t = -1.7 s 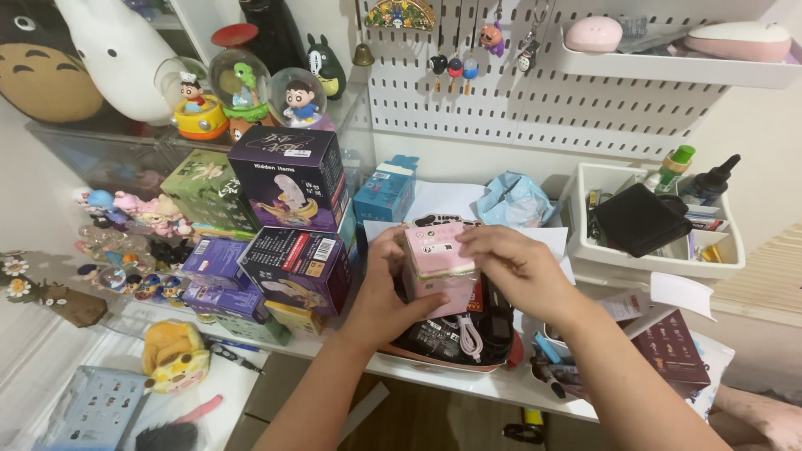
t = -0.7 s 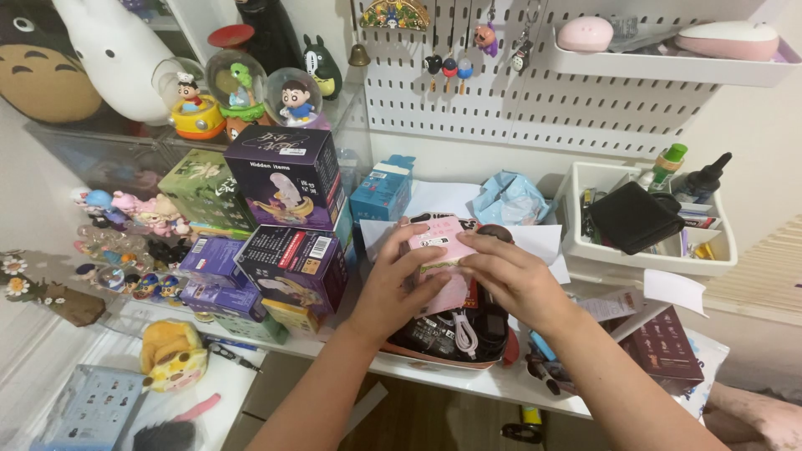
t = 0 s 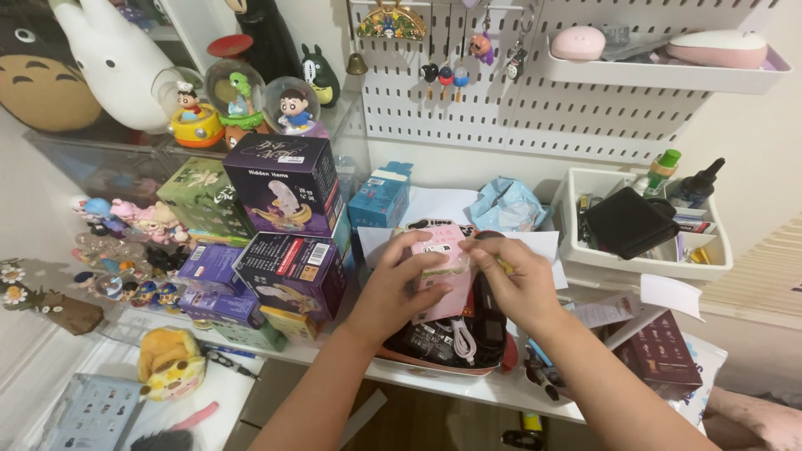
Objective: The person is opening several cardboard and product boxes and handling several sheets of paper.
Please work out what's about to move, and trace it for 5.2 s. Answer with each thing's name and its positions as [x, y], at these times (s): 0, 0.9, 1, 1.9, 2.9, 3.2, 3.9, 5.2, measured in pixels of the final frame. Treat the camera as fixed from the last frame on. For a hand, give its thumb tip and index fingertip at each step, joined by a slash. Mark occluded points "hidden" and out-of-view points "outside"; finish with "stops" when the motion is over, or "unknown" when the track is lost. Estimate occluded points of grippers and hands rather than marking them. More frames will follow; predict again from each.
pink cardboard product box: [442, 268] [443, 269] [443, 269] [440, 269] [437, 268] [435, 267] [435, 270] [448, 286]
crumpled light blue foil bag: [506, 205] [506, 205] [506, 205] [506, 205] [506, 205] [506, 205] [499, 174] [488, 245]
left hand: [446, 292]/[442, 262] [447, 276]/[443, 265] [444, 279]/[444, 264] [447, 287]/[437, 262] [444, 317]/[449, 270] [441, 305]/[437, 268] [437, 313]/[425, 250] [458, 331]/[444, 271]
right hand: [475, 255]/[470, 248] [472, 257]/[471, 250] [470, 258]/[471, 251] [462, 256]/[466, 254] [449, 244]/[449, 232] [475, 199]/[475, 200] [512, 171]/[531, 174] [480, 290]/[478, 275]

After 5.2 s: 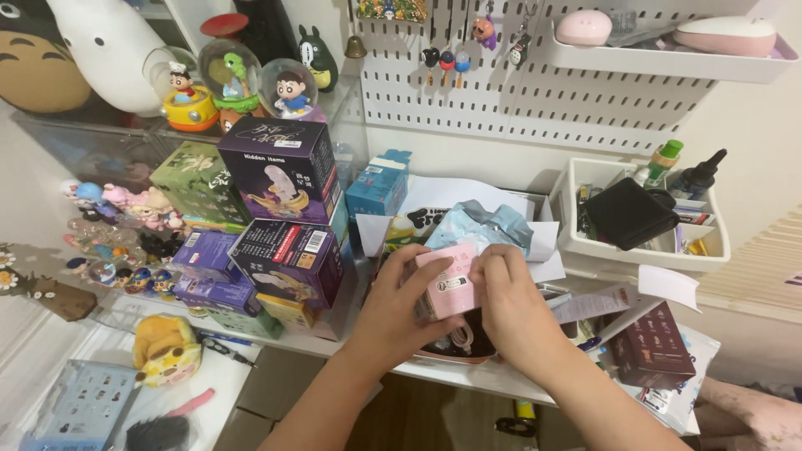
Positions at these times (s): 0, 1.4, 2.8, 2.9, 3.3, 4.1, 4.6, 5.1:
left hand: [460, 326]/[446, 265] [462, 333]/[453, 262] [449, 330]/[451, 265] [447, 330]/[448, 266] [434, 335]/[432, 270] [437, 326]/[433, 268] [433, 320]/[422, 252] [393, 228]/[394, 213]
right hand: [483, 285]/[481, 269] [497, 310]/[496, 314] [501, 334]/[492, 327] [499, 334]/[493, 328] [480, 328]/[490, 326] [472, 345]/[467, 334] stops

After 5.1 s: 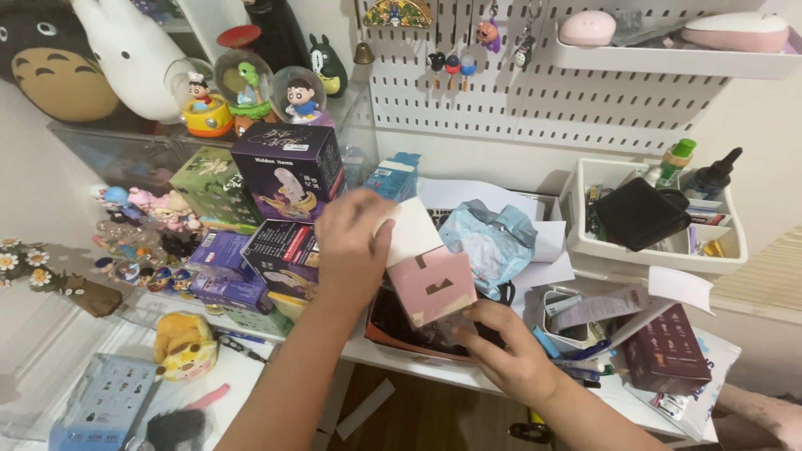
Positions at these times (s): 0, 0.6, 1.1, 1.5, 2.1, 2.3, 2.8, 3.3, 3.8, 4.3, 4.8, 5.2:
pink cardboard product box: [430, 282] [445, 300] [455, 311] [456, 313] [455, 309] [452, 301] [447, 292] [437, 280] [442, 283] [441, 275] [454, 277] [449, 277]
crumpled light blue foil bag: [489, 241] [489, 241] [489, 241] [489, 241] [492, 231] [554, 190] [442, 308] [435, 288] [441, 295] [446, 266] hidden hidden
left hand: [388, 228]/[389, 213] [418, 329]/[422, 293] [428, 347]/[481, 294] [454, 374]/[478, 288] [447, 383]/[468, 273] [449, 370]/[467, 264] [433, 335]/[430, 287] [452, 348]/[422, 309] [453, 335]/[424, 284] [430, 264]/[393, 210] [427, 265]/[426, 229] [447, 319]/[437, 249]
right hand: [466, 343]/[460, 328] [491, 358]/[475, 341] [506, 375]/[496, 365] [489, 274]/[527, 219] [513, 248]/[534, 234] [545, 222]/[593, 194] [476, 325]/[477, 306] [463, 300]/[475, 297] [460, 302]/[445, 291] [515, 244]/[481, 247] [474, 265]/[477, 250] [493, 269]/[497, 257]

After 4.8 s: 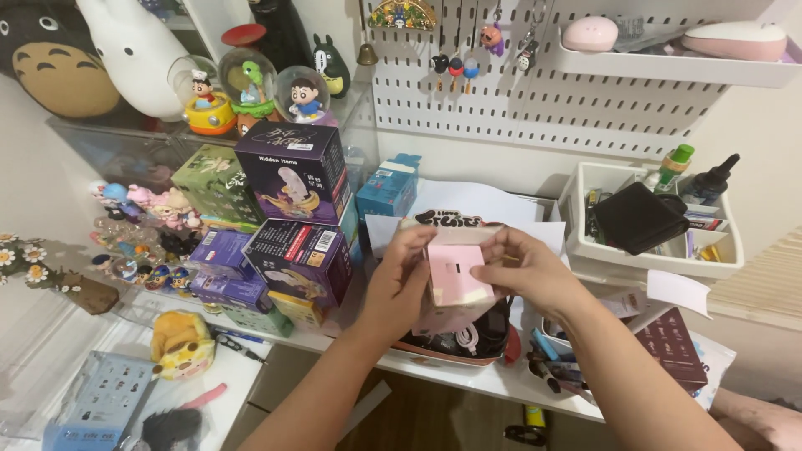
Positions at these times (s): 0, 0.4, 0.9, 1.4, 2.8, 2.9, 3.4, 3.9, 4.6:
pink cardboard product box: [456, 281] [451, 281] [446, 273] [446, 275] [453, 282] [461, 285] [454, 283] [447, 279] [433, 252]
left hand: [430, 269]/[430, 232] [450, 322]/[441, 253] [449, 305]/[442, 263] [453, 305]/[441, 275] [454, 317]/[444, 288] [458, 322]/[452, 293] [452, 316]/[442, 286] [445, 311]/[448, 290] [376, 235]/[390, 215]
right hand: [477, 269]/[479, 254] [494, 273]/[499, 261] [476, 294]/[482, 272] [482, 283]/[479, 272] [464, 268]/[458, 241] [469, 255]/[463, 239] [459, 282]/[454, 238] [466, 269]/[459, 230] [468, 281]/[465, 233]

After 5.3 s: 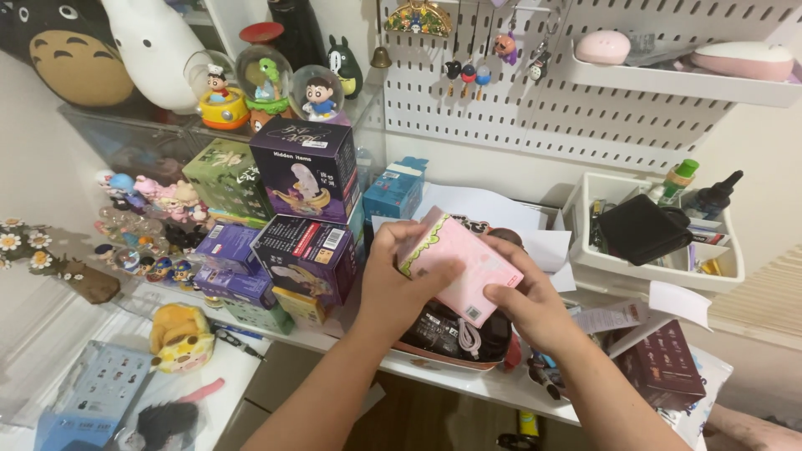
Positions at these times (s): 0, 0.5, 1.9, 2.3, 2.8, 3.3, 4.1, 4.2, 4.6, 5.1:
pink cardboard product box: [459, 266] [454, 264] [427, 294] [428, 297] [448, 282] [454, 277] [446, 279] [445, 280] [443, 282] [388, 267]
left hand: [451, 263]/[423, 231] [445, 300]/[398, 221] [426, 339]/[407, 278] [419, 342]/[401, 276] [438, 326]/[442, 276] [443, 324]/[453, 279] [429, 328]/[442, 286] [430, 327]/[441, 285] [429, 329]/[437, 286] [399, 307]/[365, 255]
right hand: [490, 290]/[483, 243] [465, 305]/[520, 211] [516, 261]/[516, 235] [460, 288]/[461, 262] [476, 277]/[476, 259] [482, 296]/[482, 266] [468, 297]/[466, 273] [468, 293]/[465, 272] [468, 295]/[464, 274] [506, 243]/[504, 238]

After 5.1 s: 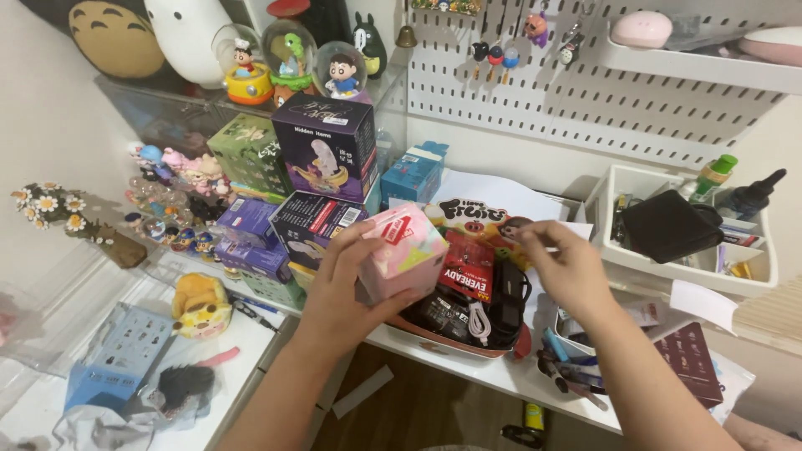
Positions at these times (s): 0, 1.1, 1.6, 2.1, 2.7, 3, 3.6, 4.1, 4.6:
pink cardboard product box: [402, 254] [284, 266] [196, 194] [223, 195] stops
teal blue cardboard product box: [414, 175] [414, 175] [414, 175] [414, 175] [403, 181] [405, 180] [413, 160] [486, 147] [512, 196]
left hand: [411, 296]/[379, 241] [313, 303]/[257, 266] [223, 207]/[147, 169] [260, 227]/[162, 196] [248, 290]/[164, 274] [215, 313]/[123, 306] [252, 281]/[159, 267] [389, 278]/[352, 228] [461, 272]/[459, 244]
right hand: [526, 237]/[524, 231] [344, 292]/[335, 211] [332, 266]/[326, 212] [508, 245]/[527, 209] [399, 168]/[415, 173] [397, 173]/[406, 183] [416, 133]/[421, 171] [522, 121]/[487, 143] [562, 171]/[514, 188]

